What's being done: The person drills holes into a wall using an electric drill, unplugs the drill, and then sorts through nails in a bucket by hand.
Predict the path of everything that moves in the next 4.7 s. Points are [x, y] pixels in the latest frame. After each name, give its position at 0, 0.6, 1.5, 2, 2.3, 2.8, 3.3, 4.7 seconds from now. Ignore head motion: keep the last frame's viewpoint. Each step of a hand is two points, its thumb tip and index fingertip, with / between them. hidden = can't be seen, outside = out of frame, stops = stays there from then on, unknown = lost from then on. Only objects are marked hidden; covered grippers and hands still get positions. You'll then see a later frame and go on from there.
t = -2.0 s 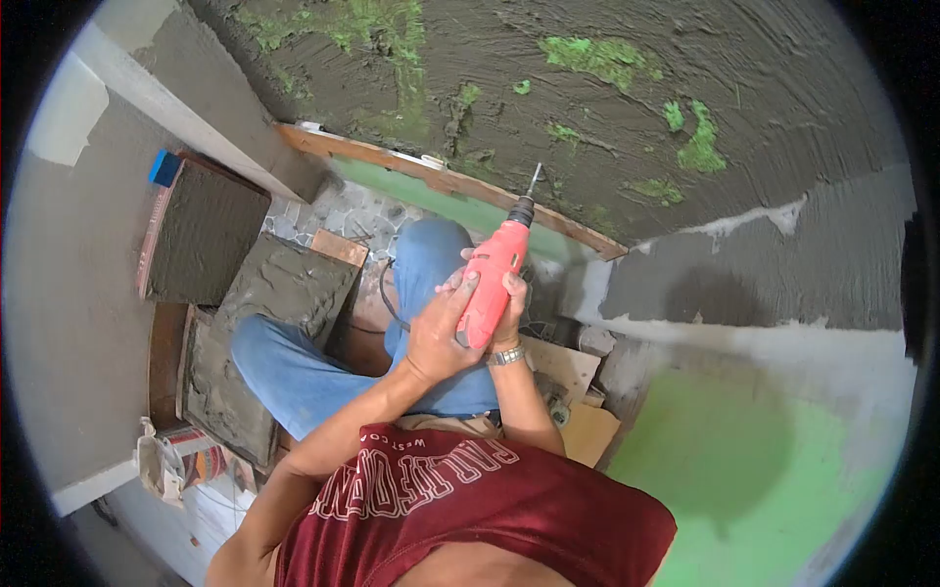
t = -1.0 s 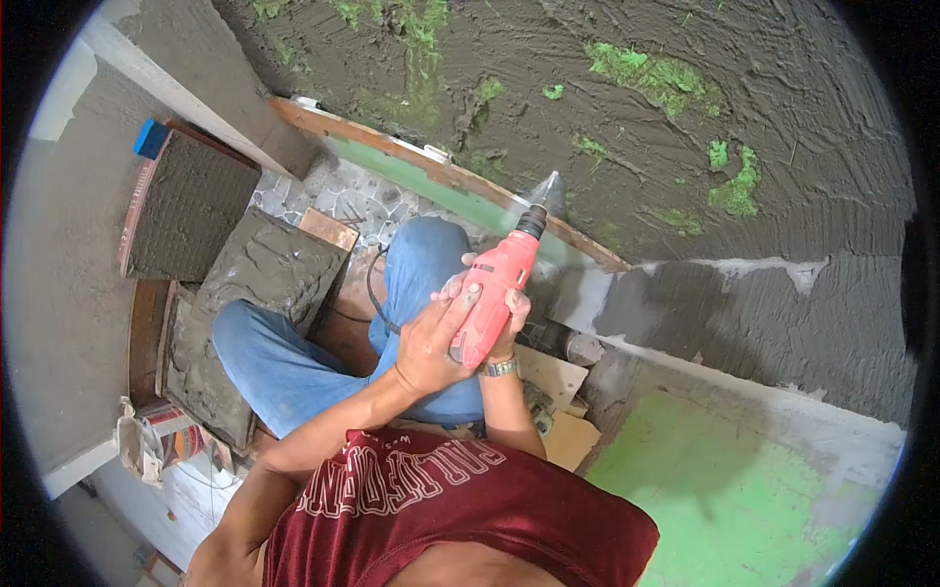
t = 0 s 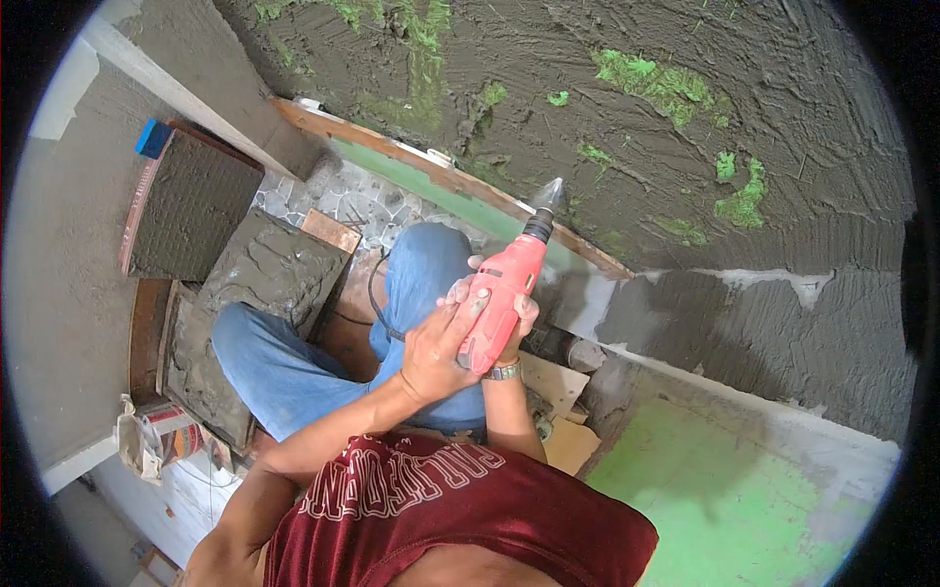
left hand: [485, 356]/[478, 291] [484, 349]/[479, 284] [481, 346]/[481, 283] [482, 347]/[479, 282] [485, 346]/[480, 282] [487, 346]/[482, 281] [487, 345]/[482, 281] [496, 338]/[491, 270]

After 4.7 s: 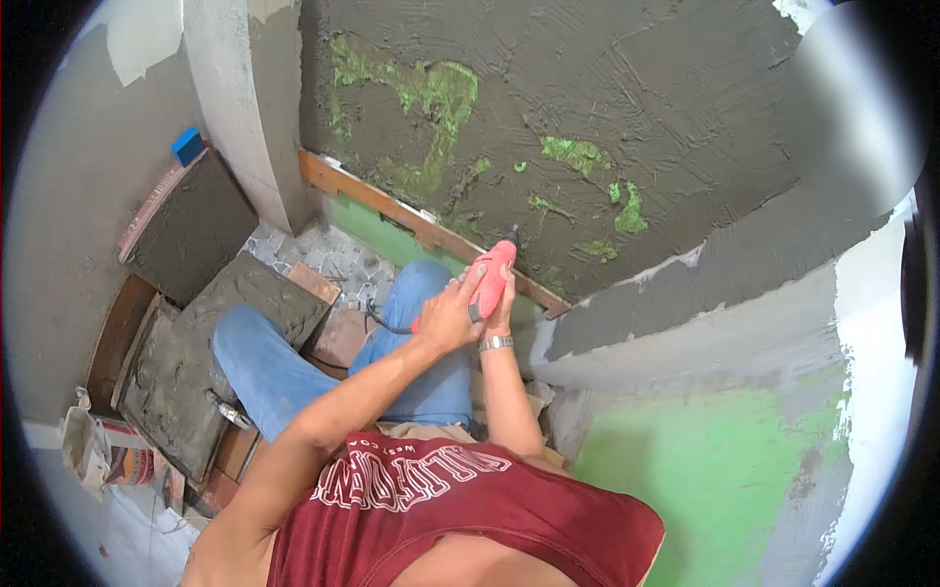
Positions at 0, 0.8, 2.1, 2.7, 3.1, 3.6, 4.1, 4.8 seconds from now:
red corded electric drill: [488, 282] [481, 293] [223, 107] [233, 99] [249, 95] stops
left hand: [480, 323]/[479, 267] [475, 333]/[473, 280] [220, 136]/[215, 90] [223, 124]/[231, 106] [242, 114]/[248, 99] [248, 112]/[252, 97] [248, 105]/[252, 90] [257, 98]/[249, 87]
right hand: [509, 268]/[482, 262] [504, 278]/[477, 271] [245, 82]/[237, 85] [244, 83]/[237, 95] [266, 74]/[258, 84] [270, 73]/[261, 84] [270, 67]/[258, 83] [275, 64]/[263, 77]

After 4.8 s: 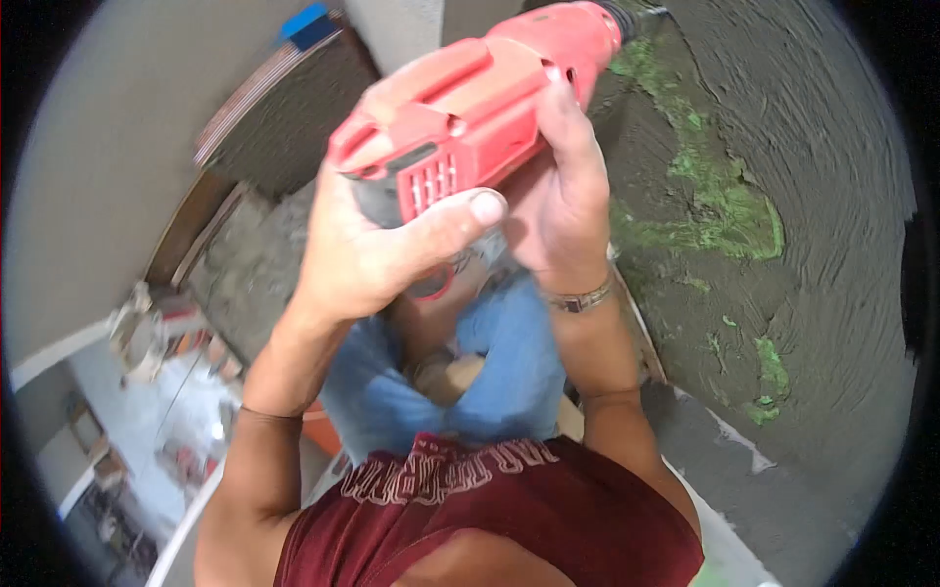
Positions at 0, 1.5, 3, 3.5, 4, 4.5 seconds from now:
red corded electric drill: [467, 117] [552, 154] [531, 136] [535, 138] [541, 133] [542, 129]
left hand: [500, 210]/[460, 84] [510, 103]/[559, 169] [490, 71]/[541, 134] [520, 79]/[560, 146] [525, 67]/[570, 148] [524, 64]/[572, 131]
right hand: [558, 83]/[502, 68] [490, 404]/[538, 366] [476, 368]/[511, 335] [493, 379]/[516, 347] [494, 379]/[522, 350] [494, 364]/[521, 337]

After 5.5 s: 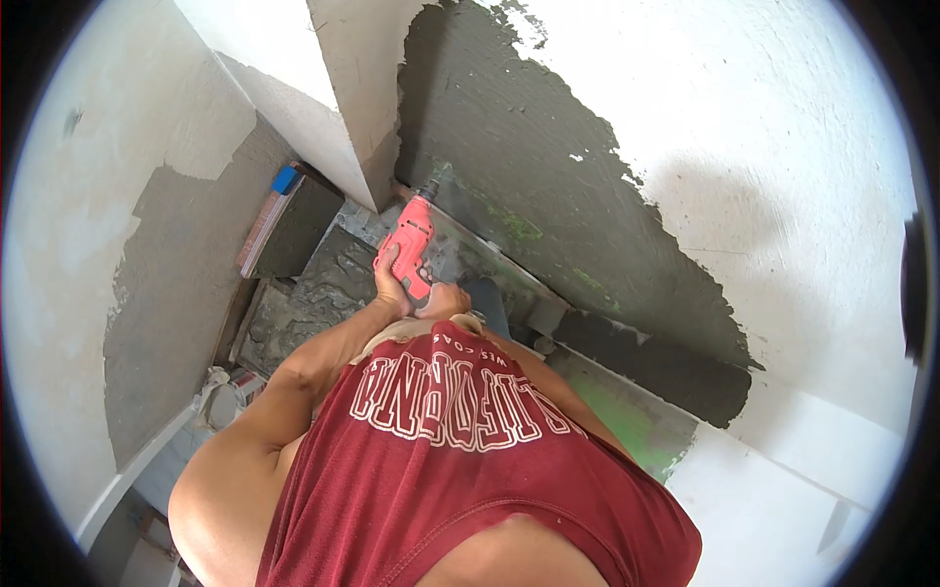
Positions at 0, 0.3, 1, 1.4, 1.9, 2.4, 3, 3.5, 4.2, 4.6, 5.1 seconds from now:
red corded electric drill: [407, 244] [409, 243] [409, 242] [409, 243] [410, 241] [412, 242] [414, 240] [415, 238] [422, 236] [422, 238] [400, 275]
left hand: [393, 243]/[413, 248] [395, 243]/[413, 247] [396, 244]/[412, 243] [398, 243]/[414, 245] [399, 244]/[411, 245] [397, 242]/[418, 248] [402, 242]/[418, 244] [402, 237]/[422, 242] [400, 230]/[426, 233] [401, 236]/[427, 238] [379, 273]/[403, 271]
right hand: [420, 313]/[435, 303] [418, 313]/[436, 302] [422, 312]/[437, 301] [425, 313]/[439, 301] [426, 313]/[439, 302] [429, 315]/[441, 304] [431, 314]/[443, 303] [433, 307]/[442, 297] [431, 302]/[438, 292] [437, 304]/[442, 293] [421, 336]/[424, 327]

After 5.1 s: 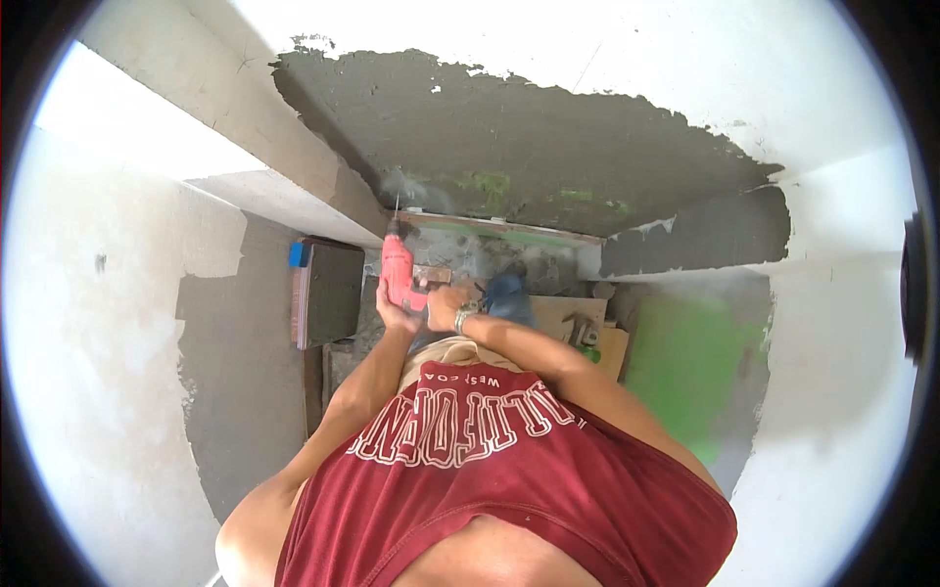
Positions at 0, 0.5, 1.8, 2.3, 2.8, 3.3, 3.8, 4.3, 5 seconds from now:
red corded electric drill: [398, 273] [434, 276] [477, 262] stops
left hand: [380, 280]/[402, 270] [414, 283]/[438, 273] [458, 265]/[481, 262] stops
right hand: [439, 317]/[441, 309] [483, 319]/[486, 313] [512, 316]/[517, 310] stops

